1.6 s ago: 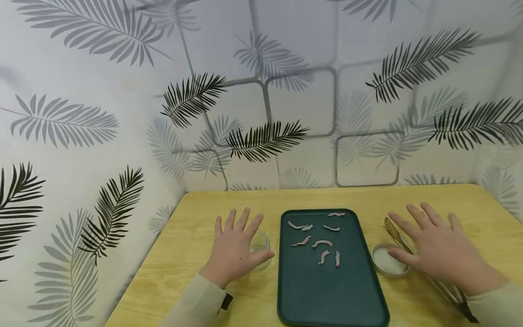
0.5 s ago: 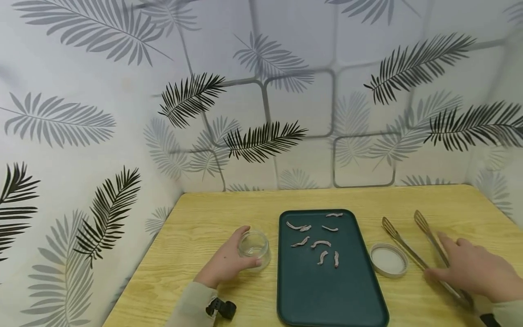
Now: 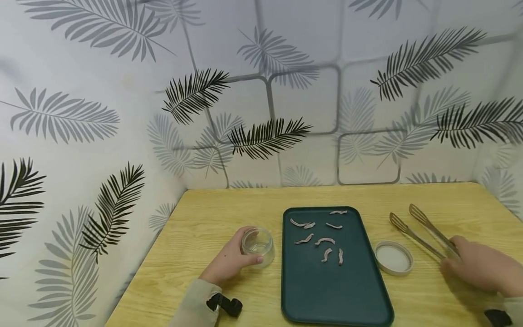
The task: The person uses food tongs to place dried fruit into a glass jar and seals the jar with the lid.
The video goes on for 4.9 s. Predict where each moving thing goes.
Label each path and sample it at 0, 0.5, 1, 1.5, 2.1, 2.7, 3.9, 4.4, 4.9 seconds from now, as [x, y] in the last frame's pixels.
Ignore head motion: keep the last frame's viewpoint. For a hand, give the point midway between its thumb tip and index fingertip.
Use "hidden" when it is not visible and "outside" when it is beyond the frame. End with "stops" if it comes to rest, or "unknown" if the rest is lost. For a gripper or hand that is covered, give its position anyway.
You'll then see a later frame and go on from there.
metal food tongs: [425, 244] [415, 230] [386, 230] [371, 232] [370, 231] [350, 233] [300, 242] [314, 231] [336, 233]
dried fruit strip: [334, 226] [334, 226] [334, 226] [334, 226] [332, 223] [311, 224] hidden hidden hidden

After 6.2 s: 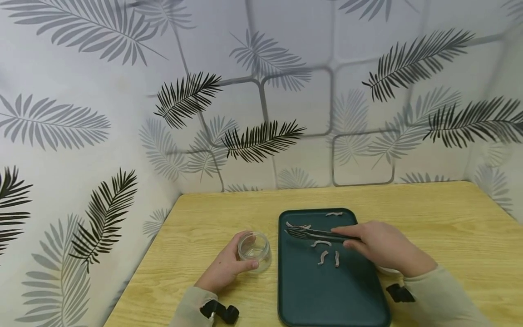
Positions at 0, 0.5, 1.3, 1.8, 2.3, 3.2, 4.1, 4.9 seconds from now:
metal food tongs: [327, 235] [296, 241] [291, 248] [305, 236] [337, 221] [372, 218] [370, 219] [347, 216]
dried fruit strip: [297, 235] [262, 236] [255, 251] hidden hidden hidden hidden hidden
dried fruit strip: [334, 213] [334, 213] [334, 213] [334, 213] [334, 213] [334, 213] [330, 212] [302, 210]
right hand: [331, 233] [307, 238] [300, 244] [313, 236] [342, 222] [372, 218] [371, 219] [353, 216]

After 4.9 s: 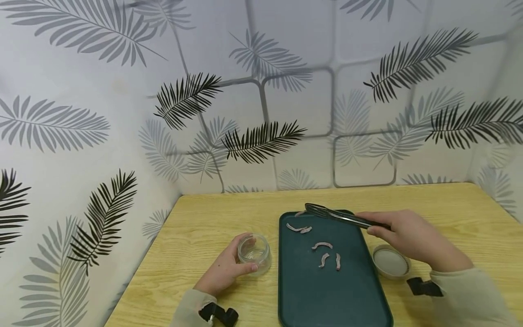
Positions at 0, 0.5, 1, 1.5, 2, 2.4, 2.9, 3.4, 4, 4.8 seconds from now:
metal food tongs: [348, 218] [313, 231] [300, 245] [320, 236] [342, 233] [345, 235] [345, 236] [342, 234] [320, 234] [299, 247]
dried fruit strip: [302, 213] [265, 228] [255, 245] hidden hidden hidden hidden hidden hidden hidden
dried fruit strip: [306, 230] [306, 230] [306, 230] [306, 230] [306, 230] [306, 230] [304, 232] [302, 232] [279, 233] [253, 247]
right hand: [354, 218] [324, 231] [314, 243] [327, 234] [344, 231] [346, 232] [346, 233] [345, 231] [329, 232] [311, 244]

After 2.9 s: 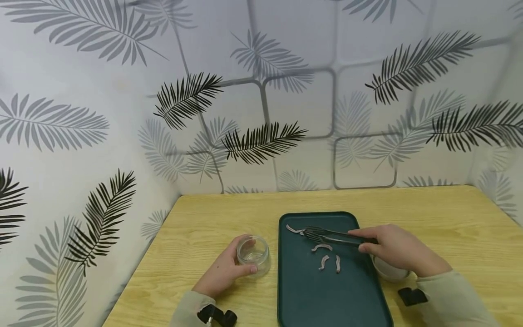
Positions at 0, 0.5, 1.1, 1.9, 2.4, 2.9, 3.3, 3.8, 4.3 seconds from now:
metal food tongs: [345, 238] [343, 236] [320, 236] [299, 249] [299, 247] [319, 235] [325, 233] [330, 235] [329, 236]
dried fruit strip: [304, 233] [302, 234] [279, 235] [253, 249] [254, 255] hidden hidden hidden hidden
right hand: [346, 235] [346, 233] [329, 234] [311, 247] [313, 245] [326, 234] [333, 231] [335, 233] [335, 235]

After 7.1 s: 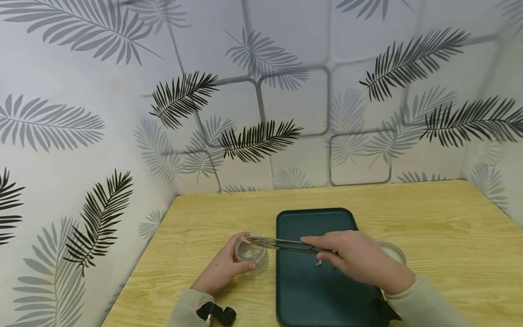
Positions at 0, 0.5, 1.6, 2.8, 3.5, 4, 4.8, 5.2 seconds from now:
metal food tongs: [292, 245] [292, 244] [359, 241] [355, 240] [345, 237] [313, 234] [295, 239] [294, 240]
dried fruit strip: [317, 242] [317, 242] [317, 242] [312, 238] [300, 232] [269, 231] [250, 238] [250, 246]
right hand: [306, 242] [307, 241] [363, 235] [359, 235] [350, 232] [323, 232] [305, 237] [304, 238]

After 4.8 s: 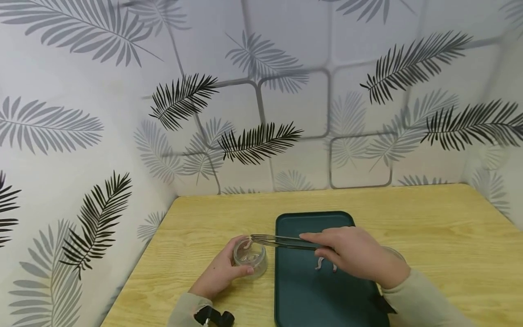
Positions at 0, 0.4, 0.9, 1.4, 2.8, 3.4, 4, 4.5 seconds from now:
metal food tongs: [294, 243] [293, 244] [304, 240] [327, 238] [358, 254] [350, 244] [328, 244] [305, 241]
dried fruit strip: [320, 263] [320, 263] [320, 263] [320, 263] [312, 254] [305, 239] [281, 241] [257, 240]
right hand: [305, 240] [303, 241] [313, 238] [335, 236] [362, 248] [357, 240] [335, 241] [315, 239]

